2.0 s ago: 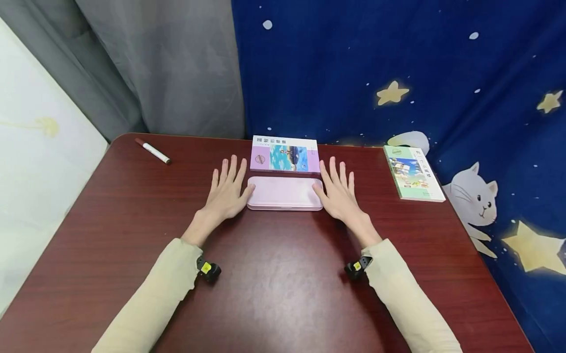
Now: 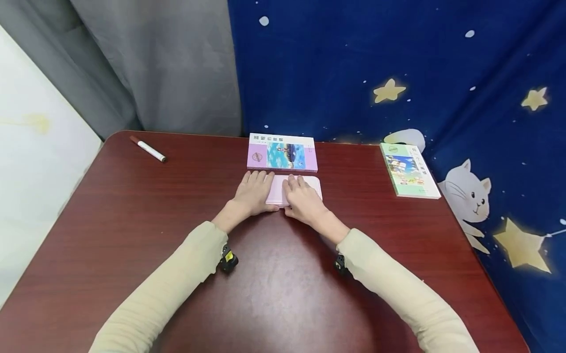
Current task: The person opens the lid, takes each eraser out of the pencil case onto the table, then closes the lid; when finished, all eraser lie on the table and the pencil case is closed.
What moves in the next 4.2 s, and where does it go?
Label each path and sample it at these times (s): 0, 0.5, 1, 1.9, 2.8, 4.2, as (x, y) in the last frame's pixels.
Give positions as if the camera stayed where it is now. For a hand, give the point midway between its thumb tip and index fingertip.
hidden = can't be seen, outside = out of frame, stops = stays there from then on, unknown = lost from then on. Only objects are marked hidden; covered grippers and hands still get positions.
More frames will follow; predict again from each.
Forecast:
pink pencil case with hinged lid: (279, 190) (279, 189) (280, 190) (282, 188) (283, 183) (283, 174)
left hand: (271, 190) (270, 193) (270, 192) (243, 187) (244, 172) (242, 165)
right hand: (281, 194) (281, 192) (281, 195) (311, 191) (313, 175) (312, 170)

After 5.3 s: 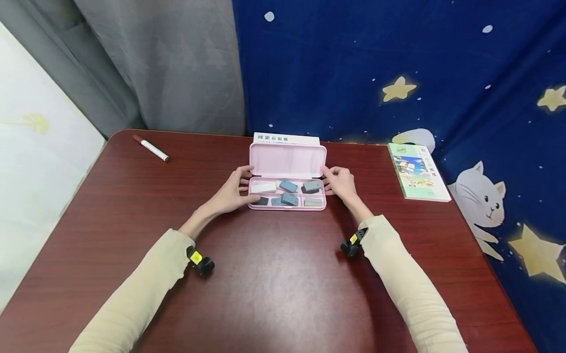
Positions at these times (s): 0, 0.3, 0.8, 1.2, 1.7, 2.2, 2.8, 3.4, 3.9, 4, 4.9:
light grey-green eraser: (313, 202) (313, 202) (313, 202) (313, 202) (313, 202) (313, 202) (312, 202) (312, 203) (312, 204) (312, 203) (334, 190)
right hand: (317, 172) (317, 172) (317, 172) (317, 173) (320, 176) (309, 190) (303, 199) (303, 201) (303, 202) (303, 201) (331, 184)

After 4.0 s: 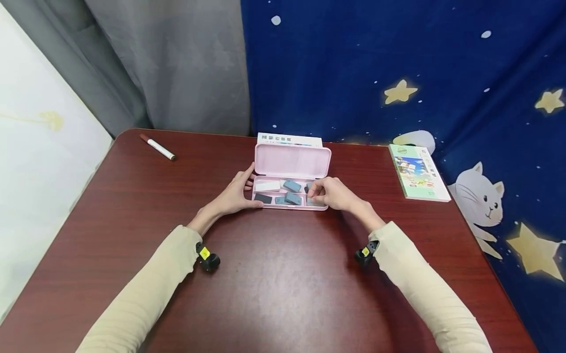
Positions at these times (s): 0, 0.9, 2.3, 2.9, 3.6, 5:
light grey-green eraser: (315, 202) (337, 189) (333, 187) (333, 187) (332, 187) hidden
right hand: (307, 199) (334, 184) (329, 182) (329, 182) (330, 182) (309, 181)

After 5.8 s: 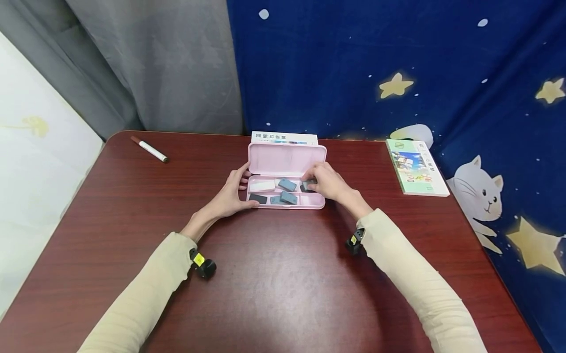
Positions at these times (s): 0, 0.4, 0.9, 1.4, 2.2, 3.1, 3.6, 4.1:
grey eraser: (310, 184) (310, 183) (313, 183) (330, 183) (341, 185) stops
right hand: (301, 185) (301, 185) (307, 177) (325, 177) (338, 178) stops

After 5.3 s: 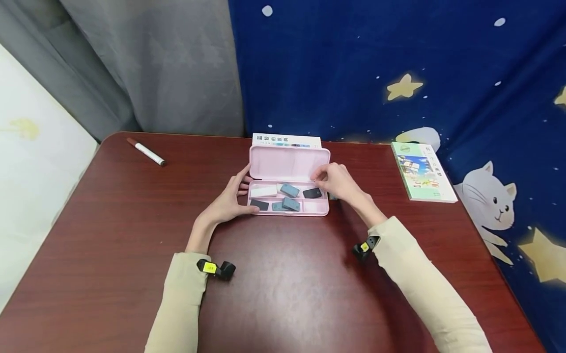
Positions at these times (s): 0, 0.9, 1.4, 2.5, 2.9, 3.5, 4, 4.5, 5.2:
black eraser: (312, 193) (308, 193) (309, 193) (317, 188) (325, 189) (336, 188) (352, 190) stops
right hand: (310, 182) (301, 193) (301, 191) (311, 182) (320, 183) (334, 182) (348, 186) (354, 186) (353, 188)

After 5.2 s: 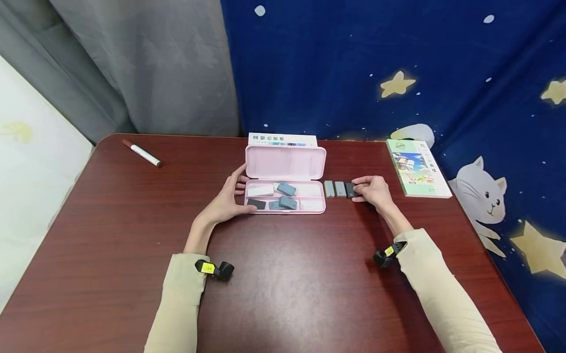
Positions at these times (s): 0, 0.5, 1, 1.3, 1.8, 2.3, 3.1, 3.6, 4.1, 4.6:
right hand: (349, 185) (349, 186) (349, 186) (350, 185) (352, 182) (317, 182) (283, 185) (281, 186) (281, 186) (283, 181)

